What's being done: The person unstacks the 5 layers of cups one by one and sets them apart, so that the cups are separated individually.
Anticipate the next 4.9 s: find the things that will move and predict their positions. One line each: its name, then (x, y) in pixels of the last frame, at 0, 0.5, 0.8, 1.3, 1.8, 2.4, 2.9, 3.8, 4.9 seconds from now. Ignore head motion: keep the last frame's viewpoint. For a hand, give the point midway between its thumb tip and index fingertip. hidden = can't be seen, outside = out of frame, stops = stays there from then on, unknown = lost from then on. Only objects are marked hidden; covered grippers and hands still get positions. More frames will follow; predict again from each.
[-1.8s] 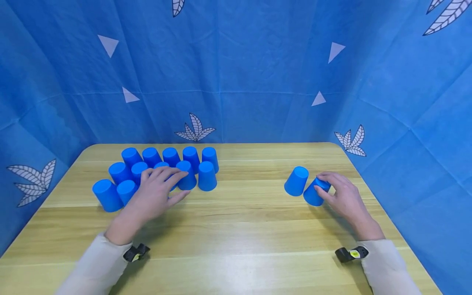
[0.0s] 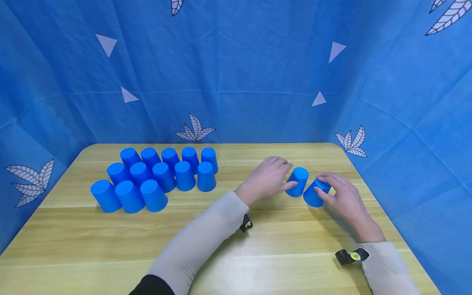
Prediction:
blue plastic cup: (297, 182) (298, 183) (295, 185) (279, 189) (256, 193) (219, 200) (189, 198) (176, 195) (176, 196)
blue plastic cup: (316, 193) (316, 193) (316, 193) (316, 193) (316, 193) (316, 193) (316, 193) (315, 192) (281, 190)
left hand: (294, 175) (305, 174) (302, 176) (287, 179) (265, 184) (226, 191) (195, 188) (182, 185) (183, 187)
right hand: (317, 184) (318, 184) (317, 184) (318, 183) (317, 183) (318, 183) (317, 184) (316, 184) (281, 183)

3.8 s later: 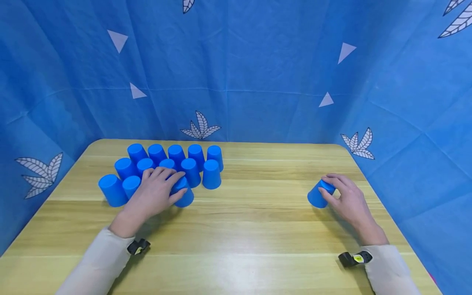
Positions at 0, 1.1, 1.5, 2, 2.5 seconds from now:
blue plastic cup: (321, 193) (287, 190) (260, 190) (233, 192) hidden
right hand: (322, 185) (287, 183) (258, 184) (230, 186) unknown

